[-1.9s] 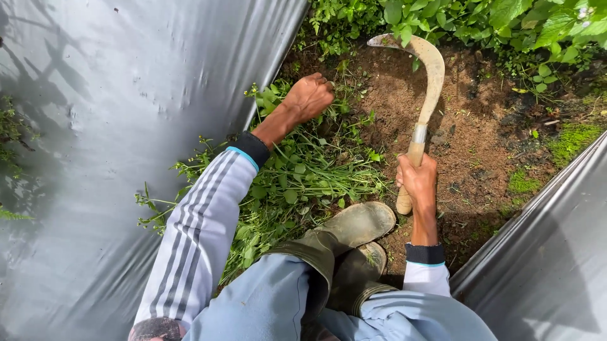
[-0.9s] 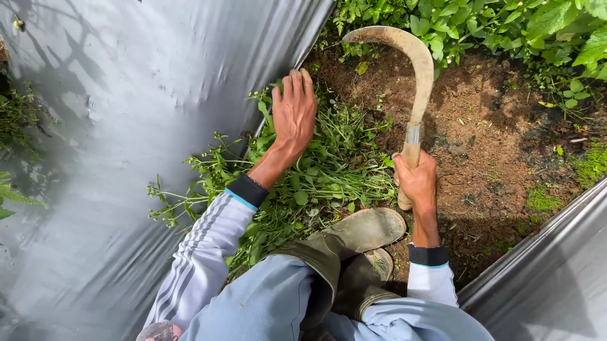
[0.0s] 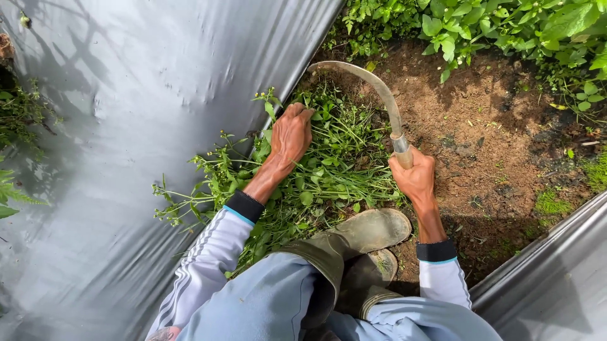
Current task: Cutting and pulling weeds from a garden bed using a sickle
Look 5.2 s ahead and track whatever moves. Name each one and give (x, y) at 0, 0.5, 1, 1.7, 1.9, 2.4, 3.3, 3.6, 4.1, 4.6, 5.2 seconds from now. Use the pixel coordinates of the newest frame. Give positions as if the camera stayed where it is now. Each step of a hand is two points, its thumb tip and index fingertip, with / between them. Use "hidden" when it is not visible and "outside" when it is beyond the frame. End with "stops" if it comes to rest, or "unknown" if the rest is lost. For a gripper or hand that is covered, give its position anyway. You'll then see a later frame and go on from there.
curved sickle with wooden handle: (396, 131) (383, 131) (376, 137) (409, 129) (394, 129) (435, 129) (431, 131) (422, 129) (426, 132) (400, 159) (446, 145)
left hand: (304, 123)/(311, 119) (303, 129)/(310, 124) (301, 130)/(308, 124) (320, 147)/(325, 150) (319, 138)/(323, 138) (325, 101)/(325, 102) (313, 129)/(316, 125) (312, 102)/(313, 98) (312, 89)/(312, 89) (344, 150)/(343, 148) (352, 158)/(361, 137)
right hand: (395, 160)/(397, 167) (390, 166)/(391, 170) (385, 172)/(387, 175) (399, 168)/(401, 173) (396, 168)/(398, 174) (414, 170)/(412, 173) (413, 170)/(411, 173) (407, 170)/(404, 174) (408, 170)/(409, 172) (411, 196)/(410, 199) (424, 186)/(424, 192)

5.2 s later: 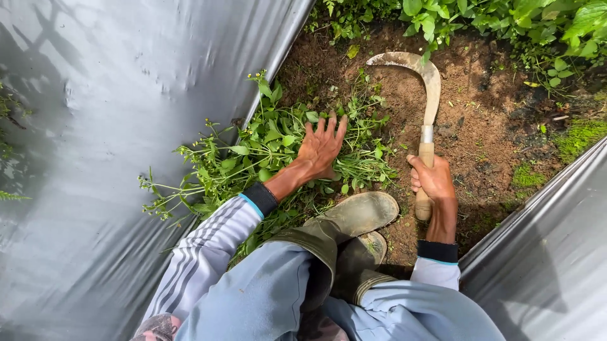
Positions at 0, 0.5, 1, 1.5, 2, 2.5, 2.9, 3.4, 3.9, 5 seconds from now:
curved sickle with wooden handle: (429, 119) (381, 165) (431, 130) (413, 134) (381, 121) (378, 164) (362, 191) (358, 230) (321, 216) (383, 193)
bunch of cut green weeds: (280, 159) (254, 174) (255, 179) (262, 170) (257, 167) (242, 164) (230, 180) (230, 221) (241, 234) (272, 203)
left hand: (337, 137)/(346, 115) (308, 160)/(313, 142) (304, 145)/(296, 136) (313, 174)/(308, 128) (315, 148)/(317, 134) (289, 161)/(298, 150) (271, 180)/(287, 169) (250, 233)/(265, 216) (263, 241)/(282, 223) (294, 269)/(285, 250)
right hand: (409, 162)/(409, 168) (396, 205)/(398, 210) (409, 173)/(410, 178) (406, 177)/(407, 182) (399, 162)/(404, 155) (393, 205)/(401, 205) (380, 233)/(385, 232) (377, 262)/(377, 253) (351, 251)/(357, 249) (367, 221)/(369, 222)

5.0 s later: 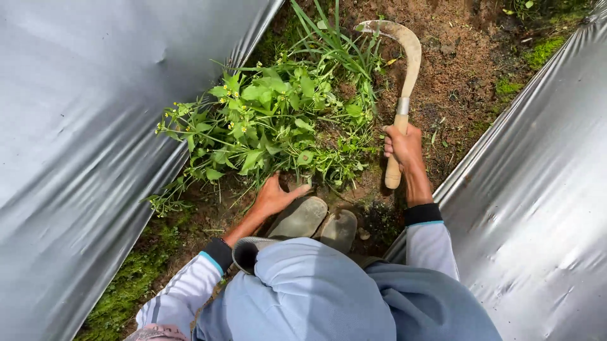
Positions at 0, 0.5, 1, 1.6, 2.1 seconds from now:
curved sickle with wooden handle: (406, 93) (386, 138) (432, 140) (415, 118) (408, 100)
bunch of cut green weeds: (280, 118) (292, 97) (312, 71) (324, 60) (342, 47)
left hand: (308, 190)/(287, 181) (340, 129)/(314, 132) (326, 120)/(270, 116) (344, 112)/(278, 98) (350, 106)/(316, 78)
right hand: (387, 127)/(388, 129) (379, 170)/(381, 173) (396, 154)/(398, 161) (391, 135)/(394, 134) (372, 251)/(363, 249)

